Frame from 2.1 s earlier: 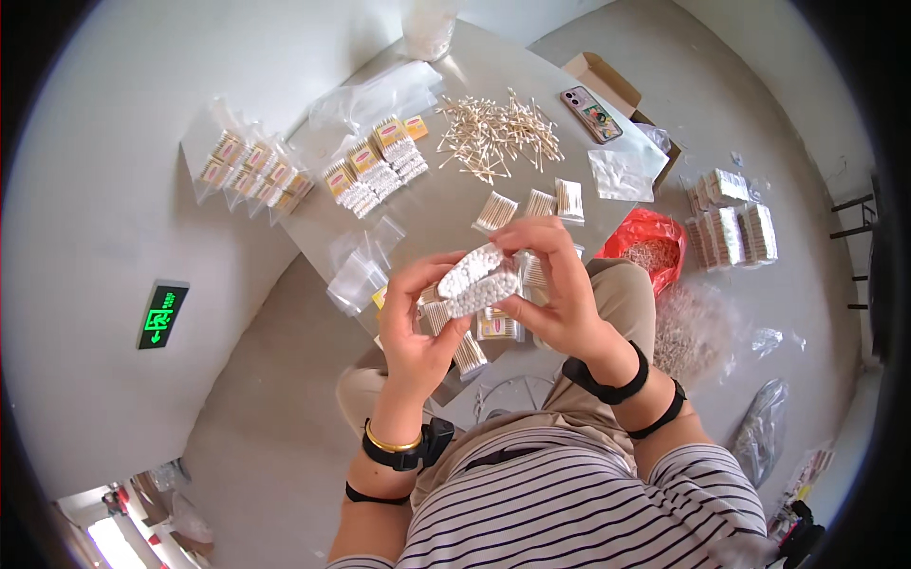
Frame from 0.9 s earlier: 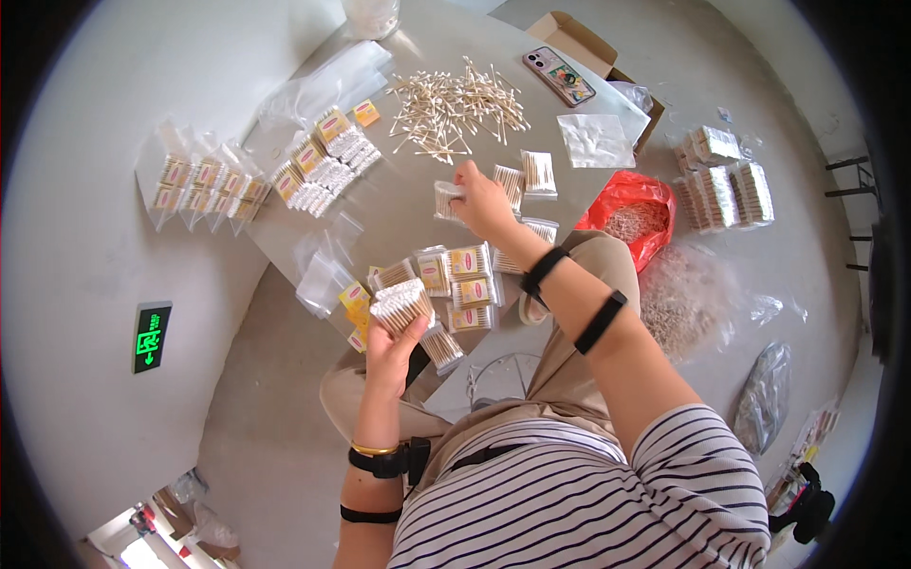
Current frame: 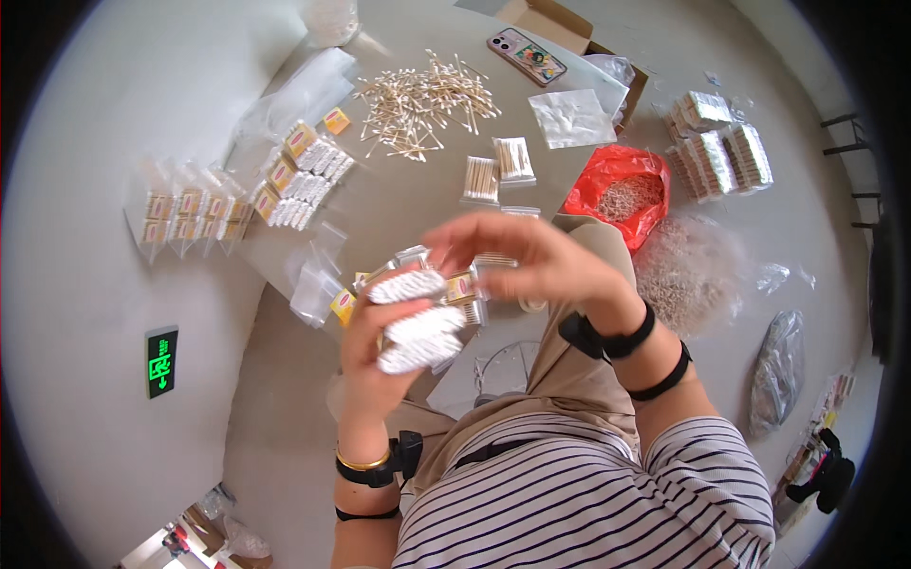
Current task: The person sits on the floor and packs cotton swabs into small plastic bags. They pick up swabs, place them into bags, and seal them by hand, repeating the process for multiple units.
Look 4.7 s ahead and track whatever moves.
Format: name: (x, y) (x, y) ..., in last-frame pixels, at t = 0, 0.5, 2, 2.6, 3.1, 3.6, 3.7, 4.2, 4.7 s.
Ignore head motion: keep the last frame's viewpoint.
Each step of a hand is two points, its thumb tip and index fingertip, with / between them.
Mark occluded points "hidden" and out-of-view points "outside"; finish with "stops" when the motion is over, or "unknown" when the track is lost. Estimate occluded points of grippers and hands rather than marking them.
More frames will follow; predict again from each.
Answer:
clear bag of cotton swabs: (419, 353) (405, 302) (452, 195) (465, 214) stops
clear bag of cotton swabs: (424, 324) (406, 282) (441, 190) (440, 199) stops
clear bag of cotton swabs: (406, 286) (401, 270) hidden (425, 179) stops
cotton swab bag with yellow label: (481, 179) (475, 185) (523, 269) (533, 398) (530, 552) outside outside outside outside
left hand: (445, 340)/(420, 301) (432, 313)/(386, 251) (448, 203)/(433, 164) (515, 415)/(494, 391) (500, 536)/(497, 545) (520, 565)/outside (521, 568)/outside outside outside
right hand: (472, 266)/(445, 241) (480, 189)/(482, 163) (553, 292)/(515, 250) (531, 402)/(523, 374) (555, 557)/(558, 546) (546, 568)/outside (544, 568)/outside outside outside

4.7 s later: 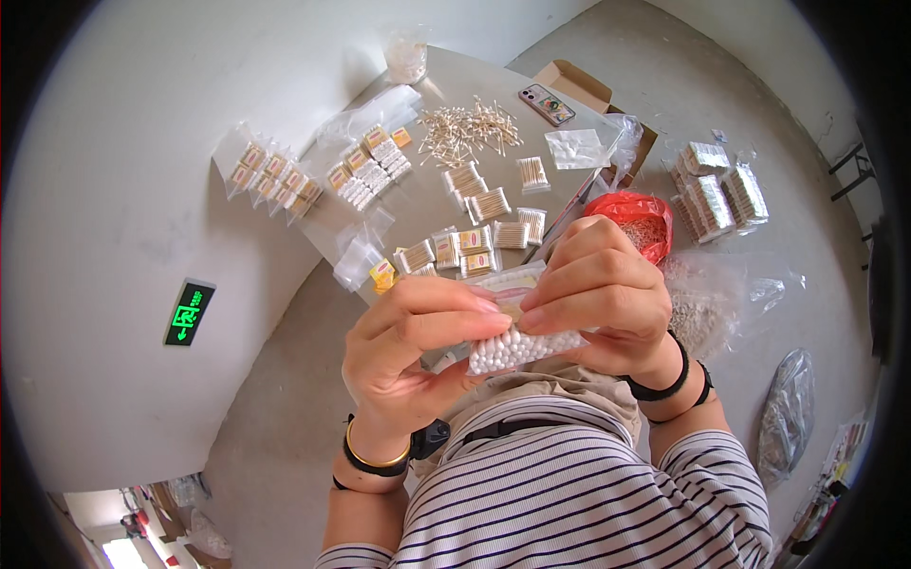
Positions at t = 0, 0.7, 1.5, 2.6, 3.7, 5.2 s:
cotton swab bag with yellow label: (520, 327) (510, 322) (500, 333) (499, 342) (488, 357) (489, 354)
left hand: (508, 356)/(497, 323) (494, 334)/(498, 318) (523, 355)/(501, 332) (505, 361)/(512, 371) (502, 398)/(505, 414) (499, 392)/(500, 406)
right hand: (536, 352)/(526, 319) (537, 344)/(534, 314) (530, 353)/(535, 332) (539, 374)/(542, 373) (554, 398)/(556, 411) (539, 396)/(537, 416)

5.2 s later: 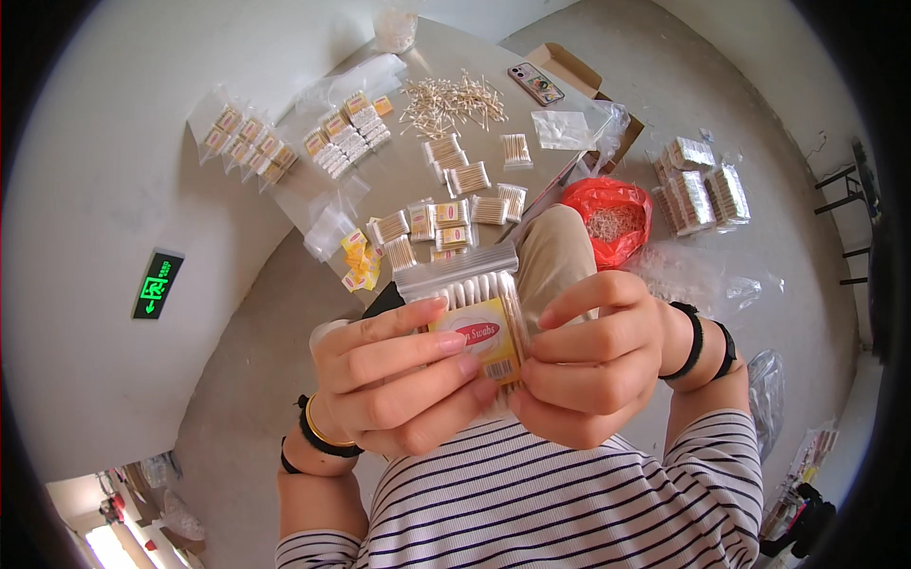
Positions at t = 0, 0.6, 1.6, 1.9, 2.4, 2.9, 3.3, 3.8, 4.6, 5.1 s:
cotton swab bag with yellow label: (473, 331) (478, 298) (446, 226) (452, 224) (458, 219) (450, 223) (454, 233) (459, 246) (468, 308) (464, 316)
left hand: (481, 373)/(485, 389) (463, 298)/(411, 267) (395, 246)/(398, 229) (409, 248)/(409, 237) (408, 247)/(421, 238) (419, 243)/(408, 244) (449, 258)/(422, 222) (451, 279)/(426, 249) (485, 325)/(459, 280) (472, 339)/(466, 293)
right hand: (526, 379)/(524, 401) (504, 342)/(501, 326) (502, 268)/(510, 166) (509, 248)/(498, 170) (520, 245)/(497, 176) (504, 230)/(496, 184) (479, 253)/(478, 206) (488, 269)/(482, 248) (488, 302)/(477, 263) (470, 314)/(452, 279)

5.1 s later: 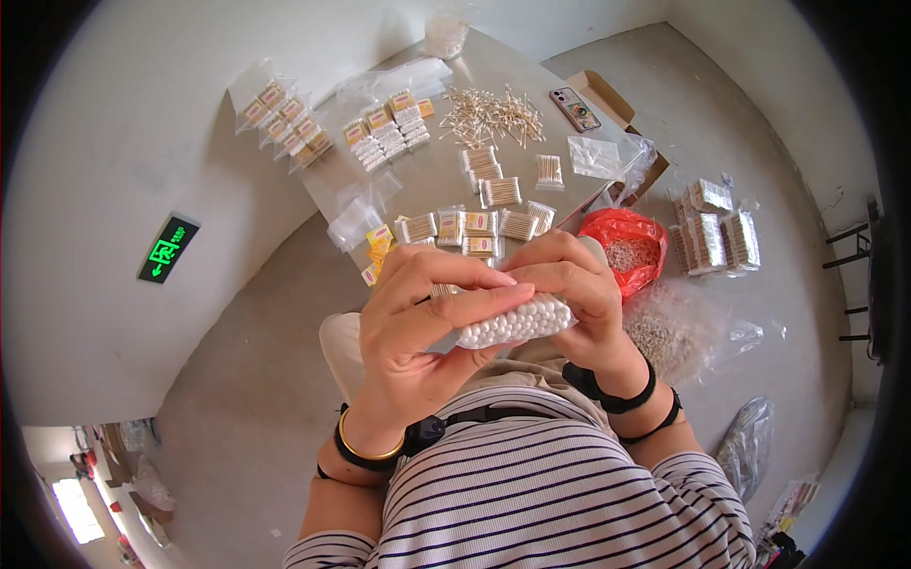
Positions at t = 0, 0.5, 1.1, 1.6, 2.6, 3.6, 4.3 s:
cotton swab bag with yellow label: (512, 316) (482, 336) (405, 244) (379, 265) (359, 286) (348, 291) (343, 298)
left hand: (517, 339)/(526, 291) (511, 355)/(494, 315) (366, 239)/(385, 222) (357, 279)/(352, 246) (368, 286)/(350, 266) (326, 291)/(332, 255) (318, 300)/(327, 258)
right hand: (514, 316)/(503, 280) (494, 332)/(474, 300) (436, 226)/(459, 246) (416, 223)/(412, 232) (412, 268)/(386, 248) (412, 269)/(391, 259) (415, 281)/(382, 273)

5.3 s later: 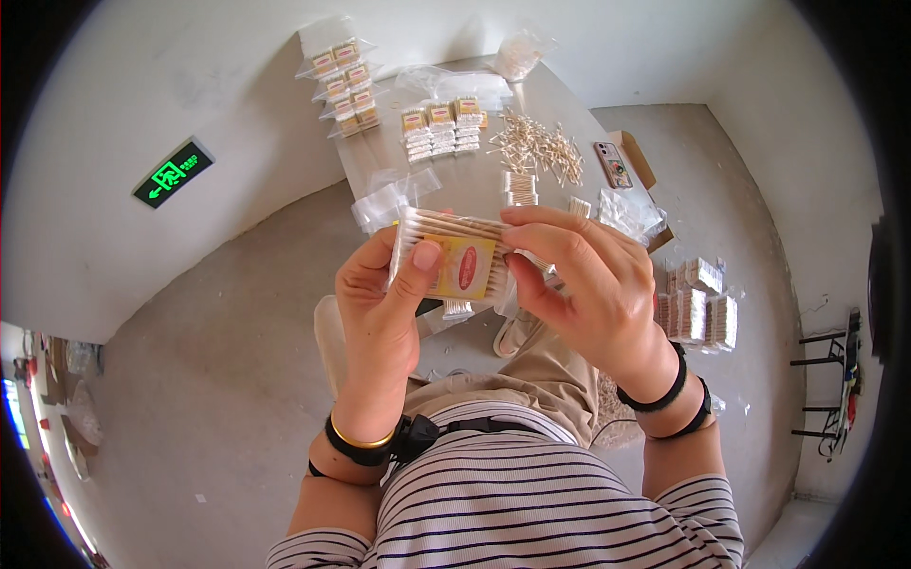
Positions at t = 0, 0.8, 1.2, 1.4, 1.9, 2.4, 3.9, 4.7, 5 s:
cotton swab bag with yellow label: (455, 257) (466, 264) (469, 268) (467, 280) (457, 279) (448, 275) (491, 277) (504, 310) (506, 311)
left hand: (426, 246)/(438, 217) (442, 260)/(410, 198) (452, 268)/(432, 238) (436, 261)/(434, 256) (423, 252)/(417, 258) (419, 240)/(420, 231) (490, 294)/(467, 234) (519, 313)/(515, 254) (518, 300)/(515, 256)
right hand: (519, 257)/(520, 237) (536, 256)/(527, 238) (544, 256)/(532, 238) (532, 260)/(524, 227) (519, 271)/(506, 232) (503, 281)/(490, 238) (558, 254)/(541, 277) (507, 290)/(488, 271) (508, 292)/(485, 264)

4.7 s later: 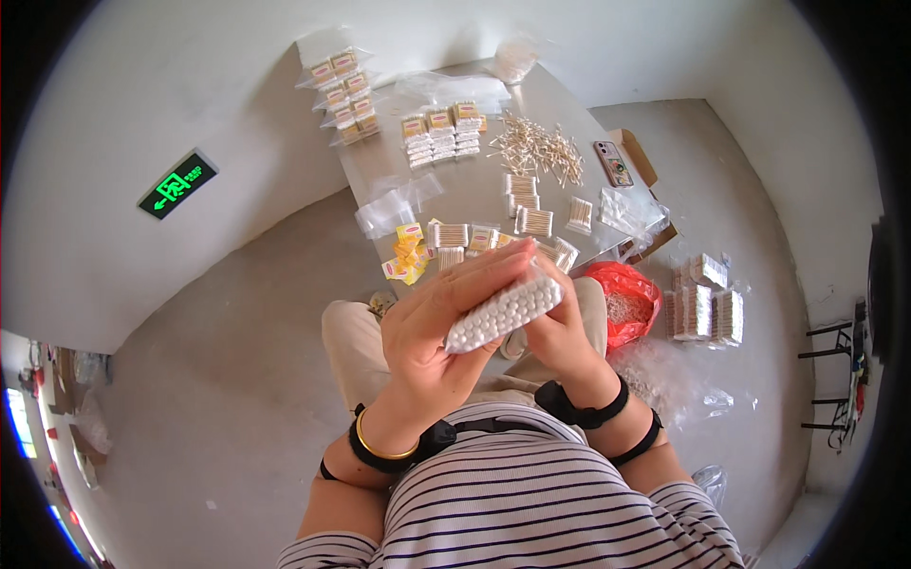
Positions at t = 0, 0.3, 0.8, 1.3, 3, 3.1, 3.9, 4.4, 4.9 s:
cotton swab bag with yellow label: (504, 310) (506, 311) (471, 235) (488, 195) hidden hidden hidden hidden hidden
cotton swab bag with yellow label: hidden hidden hidden (490, 277) (481, 262) (486, 270) (506, 315) (517, 319) (462, 210)
left hand: (518, 312)/(511, 254) (516, 300)/(512, 256) (462, 235)/(472, 230) (424, 276)/(436, 275) (498, 254)/(485, 233) (507, 266)/(495, 241) (534, 329)/(526, 293) (536, 320)/(530, 288) (443, 210)/(471, 207)
right hand: (507, 291)/(488, 272) (509, 292)/(485, 266) (505, 217)/(502, 237) (491, 177)/(501, 186) (494, 258)/(488, 246) (490, 267)/(484, 250) (505, 328)/(483, 302) (511, 318)/(499, 303) (489, 202)/(497, 230)

